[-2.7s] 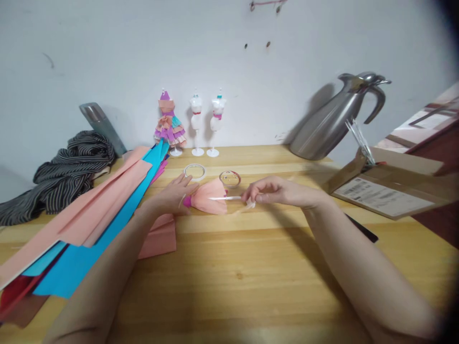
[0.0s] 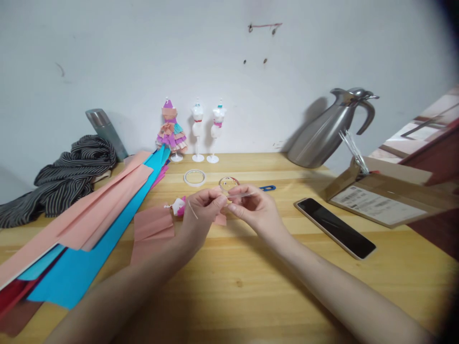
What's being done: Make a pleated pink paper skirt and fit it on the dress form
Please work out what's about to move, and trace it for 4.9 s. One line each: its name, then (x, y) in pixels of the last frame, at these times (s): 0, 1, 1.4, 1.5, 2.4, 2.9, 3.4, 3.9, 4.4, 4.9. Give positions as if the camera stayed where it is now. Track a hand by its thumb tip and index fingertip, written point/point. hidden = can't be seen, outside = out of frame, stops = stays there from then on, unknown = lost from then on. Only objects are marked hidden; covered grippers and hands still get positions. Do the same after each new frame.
white dress form with pleated pink paper skirt: (214, 208) (214, 208) (214, 208) (214, 208) (214, 208) (214, 208) (204, 210) (203, 209) (205, 212) (205, 213)
strip of clear tape: (228, 199) (231, 192) (233, 193) (235, 193) (251, 279) (220, 213) (219, 210) (219, 205) hidden hidden
left hand: (227, 198)/(223, 206) (213, 189)/(211, 194) (220, 192)/(216, 198) (222, 194)/(217, 201) (220, 200)/(236, 197) (221, 199)/(219, 202) (207, 191)/(206, 200) (208, 191)/(204, 201) (224, 203)/(211, 203) (217, 196)/(216, 205)
right hand: (225, 204)/(231, 196) (245, 191)/(246, 193) (250, 193)/(254, 199) (251, 191)/(255, 196) (257, 247)/(260, 253) (223, 223)/(230, 228) (227, 221)/(233, 230) (228, 214)/(232, 222) stops

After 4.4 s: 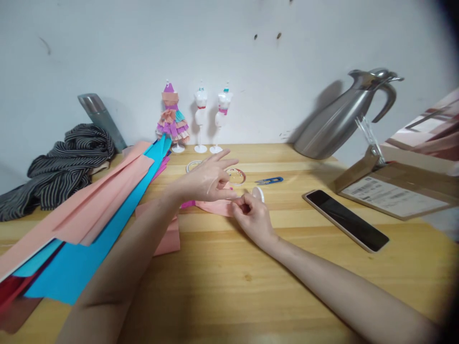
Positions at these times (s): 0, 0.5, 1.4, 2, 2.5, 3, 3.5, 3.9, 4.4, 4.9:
white dress form with pleated pink paper skirt: (215, 204) (215, 205) (215, 206) (218, 207) (224, 207) stops
left hand: (231, 194)/(217, 195) (224, 187)/(222, 197) (225, 186)/(219, 196) (226, 191)/(223, 199) (233, 204)/(240, 193) (225, 201)/(224, 199) (226, 201)/(221, 202) (230, 203)/(222, 203) (226, 197)/(219, 202) (228, 198)/(220, 202)
right hand: (234, 204)/(238, 211) (235, 204)/(240, 211) (234, 203)/(239, 212) (234, 203)/(238, 210) (233, 203)/(237, 210) (233, 203)/(237, 210) (233, 203)/(237, 210) (233, 203)/(234, 208) (233, 202)/(229, 199) (233, 202)/(234, 208)

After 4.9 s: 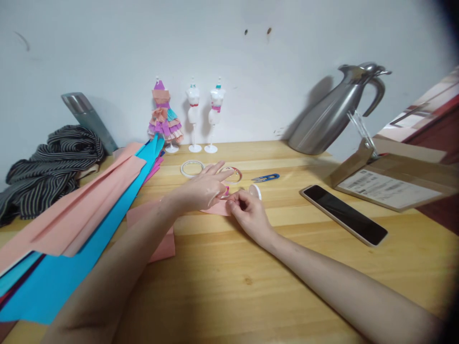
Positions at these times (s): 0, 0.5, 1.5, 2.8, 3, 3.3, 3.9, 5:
white dress form with pleated pink paper skirt: (217, 204) (214, 204) (213, 201) (225, 206) (226, 205) (226, 203) (225, 204) (222, 204)
left hand: (224, 197)/(216, 202) (221, 202)/(216, 201) (224, 202)/(216, 199) (228, 202)/(226, 203) (231, 204)/(224, 206) (236, 202)/(229, 206) (231, 199)/(226, 205) (233, 201)/(233, 202)
right hand: (230, 201)/(231, 207) (229, 202)/(230, 208) (229, 201)/(230, 208) (233, 203)/(233, 207) (232, 203)/(233, 207) (236, 202)/(235, 204) (243, 198)/(236, 199) (238, 200)/(241, 207)

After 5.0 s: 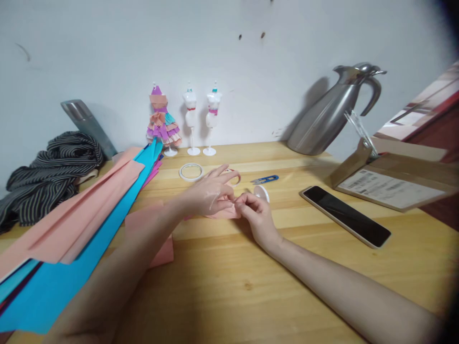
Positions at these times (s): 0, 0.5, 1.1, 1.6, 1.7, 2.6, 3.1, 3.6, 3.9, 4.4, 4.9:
left hand: (231, 204)/(231, 205) (232, 206)/(230, 205) (222, 187)/(220, 182) (229, 192)/(228, 200) (224, 188)/(225, 197) (224, 190)/(223, 203) (225, 190)/(227, 205) (217, 190)/(222, 201) (233, 194)/(244, 200) (238, 195)/(247, 199) (239, 196)/(247, 197)

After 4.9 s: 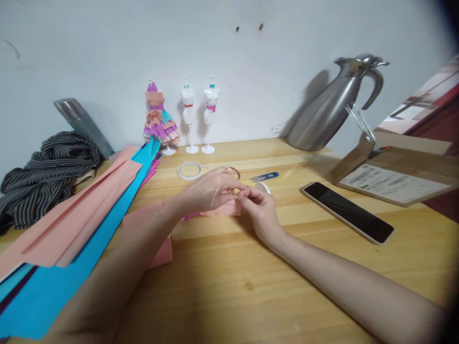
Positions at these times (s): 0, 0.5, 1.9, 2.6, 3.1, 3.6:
white dress form with pleated pink paper skirt: (219, 207) (221, 208) (224, 207) (218, 202) (218, 202) (217, 198)
left hand: (238, 194)/(247, 195) (240, 196)/(249, 197) (238, 196)/(250, 201) (223, 182)/(235, 169) (205, 181)/(203, 187) unknown
right hand: (236, 196)/(239, 202) (237, 197)/(237, 203) (242, 198)/(238, 202) (240, 195)/(242, 206) (238, 194)/(241, 206) (249, 200)/(250, 205)

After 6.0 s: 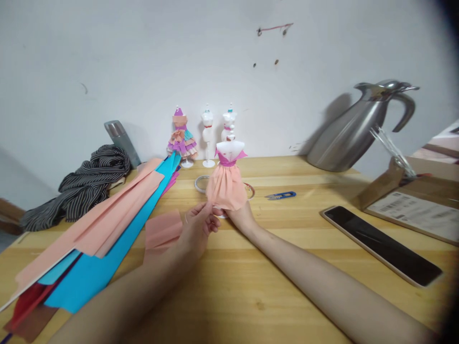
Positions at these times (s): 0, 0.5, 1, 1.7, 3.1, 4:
left hand: (216, 202)/(215, 211) (220, 205)/(214, 210) (220, 205)/(219, 212) (221, 206)/(217, 213) (222, 208)/(221, 218) (227, 209)/(225, 216)
right hand: (219, 192)/(219, 185) (222, 204)/(222, 198) (227, 221)/(224, 223) (227, 212)/(224, 221) (228, 212)/(231, 227) (229, 208)/(232, 223)

